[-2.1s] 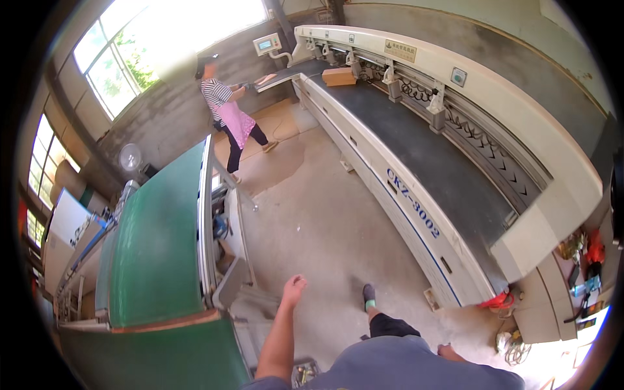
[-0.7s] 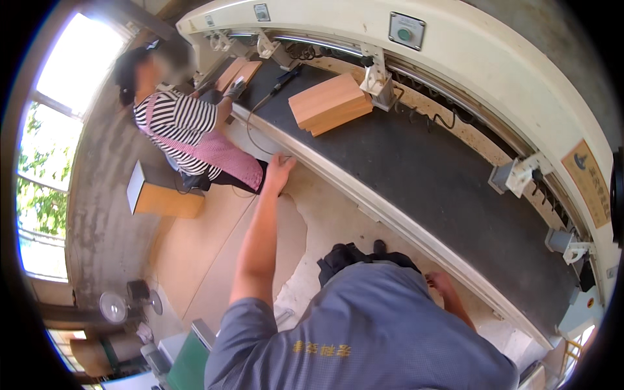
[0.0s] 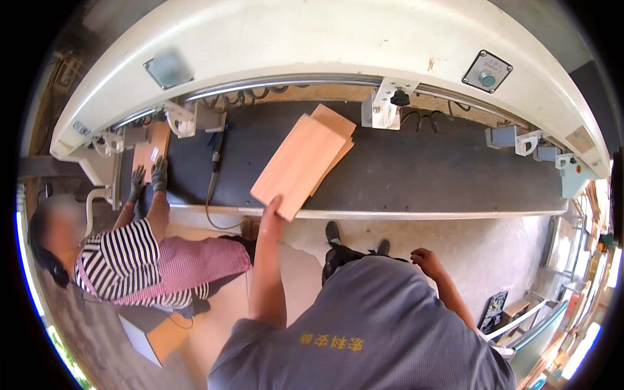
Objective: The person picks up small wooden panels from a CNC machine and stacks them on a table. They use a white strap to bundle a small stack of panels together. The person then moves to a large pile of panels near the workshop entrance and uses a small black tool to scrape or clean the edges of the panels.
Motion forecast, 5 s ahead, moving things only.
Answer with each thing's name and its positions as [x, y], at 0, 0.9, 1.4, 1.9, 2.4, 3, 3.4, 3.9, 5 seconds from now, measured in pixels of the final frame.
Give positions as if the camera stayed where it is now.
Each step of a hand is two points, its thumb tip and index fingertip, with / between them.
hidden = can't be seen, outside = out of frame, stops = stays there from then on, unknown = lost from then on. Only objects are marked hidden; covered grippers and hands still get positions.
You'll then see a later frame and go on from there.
stack of longer wooden panels: [297, 164] [402, 195] [422, 184] [436, 186] [453, 204] [508, 275] [532, 287] [548, 299] [584, 278]
stack of short wooden panels: [334, 135] [334, 135] [334, 135] [334, 135] [314, 178] [431, 188] [537, 260] [559, 287] [585, 271]
left hand: [277, 197]/[280, 192] [354, 217]/[349, 182] [369, 196]/[370, 177] [354, 177]/[362, 149] [311, 201]/[290, 198] [422, 205]/[407, 203] [532, 253]/[529, 249] [558, 275]/[556, 275] [585, 267]/[582, 264]
right hand: [413, 256]/[412, 254] [434, 221]/[448, 181] [439, 207]/[461, 174] [438, 203]/[440, 162] [451, 226]/[467, 199] [501, 281]/[499, 280] [526, 289]/[518, 285] [549, 296]/[541, 294] [581, 282]/[577, 274]

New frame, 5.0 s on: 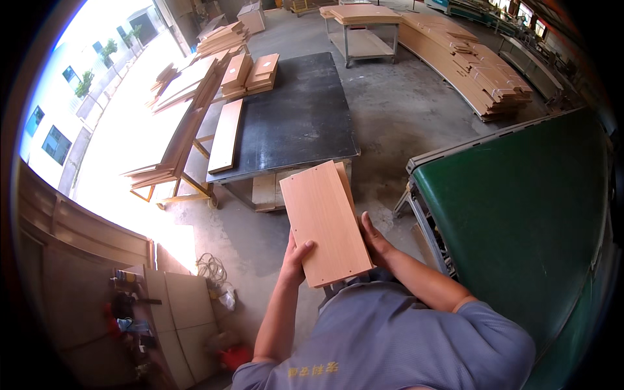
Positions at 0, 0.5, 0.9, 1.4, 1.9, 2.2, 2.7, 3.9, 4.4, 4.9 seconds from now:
stack of longer wooden panels: [349, 200] [340, 177] [344, 143] [338, 105] [322, 89] [306, 81] [300, 76] stops
stack of short wooden panels: [325, 224] [325, 141] [331, 111] [324, 82] [309, 69] [298, 61] [299, 64] [319, 59] [322, 64] [357, 42]
left hand: [312, 242]/[307, 222] [311, 154]/[318, 160] [319, 121]/[322, 129] [313, 93]/[316, 103] [301, 77]/[303, 86] [292, 65]/[293, 73] [295, 75]/[288, 77] [310, 80]/[310, 86] [317, 84]/[314, 92] [339, 62]/[332, 68]
right hand: [367, 215]/[343, 222] [335, 137]/[329, 154] [342, 112]/[336, 127] [332, 86]/[328, 99] [317, 73]/[313, 85] [307, 67]/[306, 78] [304, 74]/[305, 81] [333, 61]/[321, 60] [331, 66]/[321, 65] [367, 53]/[368, 52]

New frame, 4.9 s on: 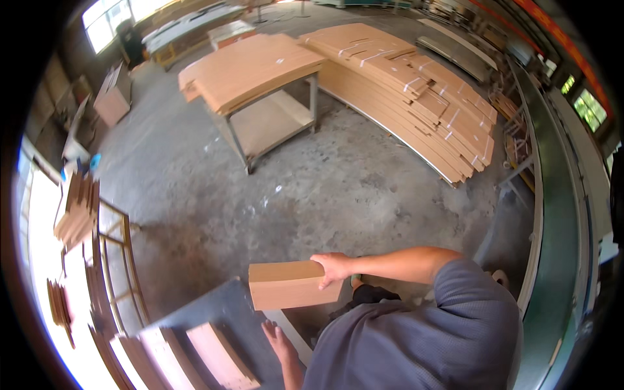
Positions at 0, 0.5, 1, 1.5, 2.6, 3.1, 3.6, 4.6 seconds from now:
stack of short wooden panels: [294, 285] [385, 143] [405, 96] [395, 76] [417, 78] [417, 81] stops
left hand: [277, 329]/[263, 324] [373, 142]/[369, 146] [397, 88]/[397, 100] [395, 67]/[389, 76] [417, 74]/[413, 79] [416, 78]/[413, 84] [418, 80]/[415, 86] [425, 86]/[424, 91]
right hand: [322, 288]/[314, 265] [402, 163]/[392, 161] [421, 98]/[413, 107] [438, 112]/[443, 114] [435, 116]/[443, 117] [435, 118]/[443, 119] unknown

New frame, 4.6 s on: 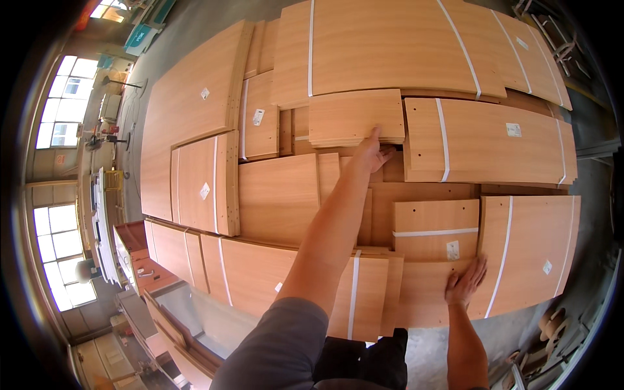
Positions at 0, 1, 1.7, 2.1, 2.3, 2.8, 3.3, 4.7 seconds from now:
stack of short wooden panels: [356, 118] [345, 151] outside outside outside outside outside [155, 366]
left hand: [378, 125]/[382, 131] [350, 175]/[358, 167] outside outside outside outside outside [156, 371]/[159, 364]
right hand: [459, 273]/[480, 258] [459, 270]/[480, 255] outside outside outside outside outside [156, 372]/[154, 362]

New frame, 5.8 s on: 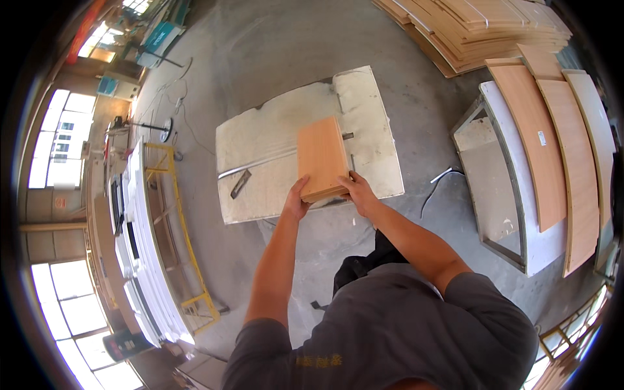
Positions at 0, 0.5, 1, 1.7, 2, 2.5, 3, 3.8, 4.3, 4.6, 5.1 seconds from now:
stack of short wooden panels: [323, 159] [325, 144] [322, 143] [317, 136] [328, 144] [330, 157] [337, 157] [330, 157] stops
small flat black tool: [240, 183] [240, 183] [248, 181] [376, 123] [369, 115] [367, 107] stops
white plastic strap: [258, 162] [258, 162] [258, 162] [258, 162] [258, 162] [258, 162] [258, 162] [225, 139] [217, 116] [220, 105] [228, 52]
left hand: [305, 176]/[312, 175] [326, 171]/[321, 160] [251, 195]/[245, 187] [323, 135]/[318, 120] [329, 138]/[334, 130] [332, 179]/[325, 171] [343, 183]/[338, 174] [282, 134]/[282, 121] [120, 143]/[128, 147] [69, 146]/[76, 144] [51, 145]/[57, 146]
right hand: [339, 177]/[341, 174] [349, 178]/[364, 160] [349, 179]/[365, 164] [383, 127]/[383, 129] [375, 119]/[379, 121] [361, 157]/[367, 147] [366, 159]/[370, 150] [262, 136]/[253, 129] [422, 118]/[425, 118] [434, 139]/[437, 142] [392, 121]/[394, 115]

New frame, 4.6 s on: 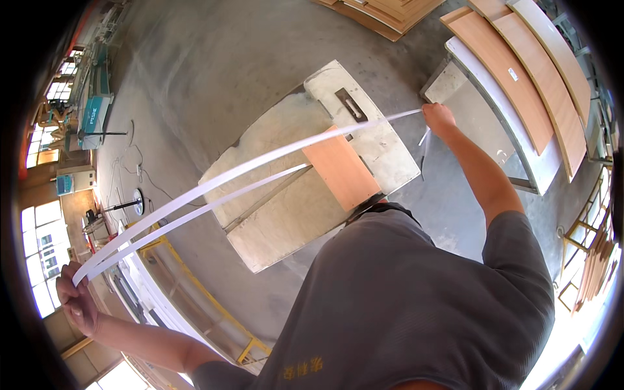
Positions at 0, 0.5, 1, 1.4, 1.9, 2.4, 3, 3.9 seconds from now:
white plastic strap: [229, 175] [212, 106] [207, 153] [207, 145] [205, 140] [216, 158] [280, 135] [329, 140]
right hand: [425, 113]/[428, 115] [389, 113]/[387, 106] [376, 119]/[378, 119] [370, 122]/[372, 122] [360, 127]/[361, 128] [307, 155]/[309, 145] [373, 195]/[376, 197] [368, 189]/[369, 196]

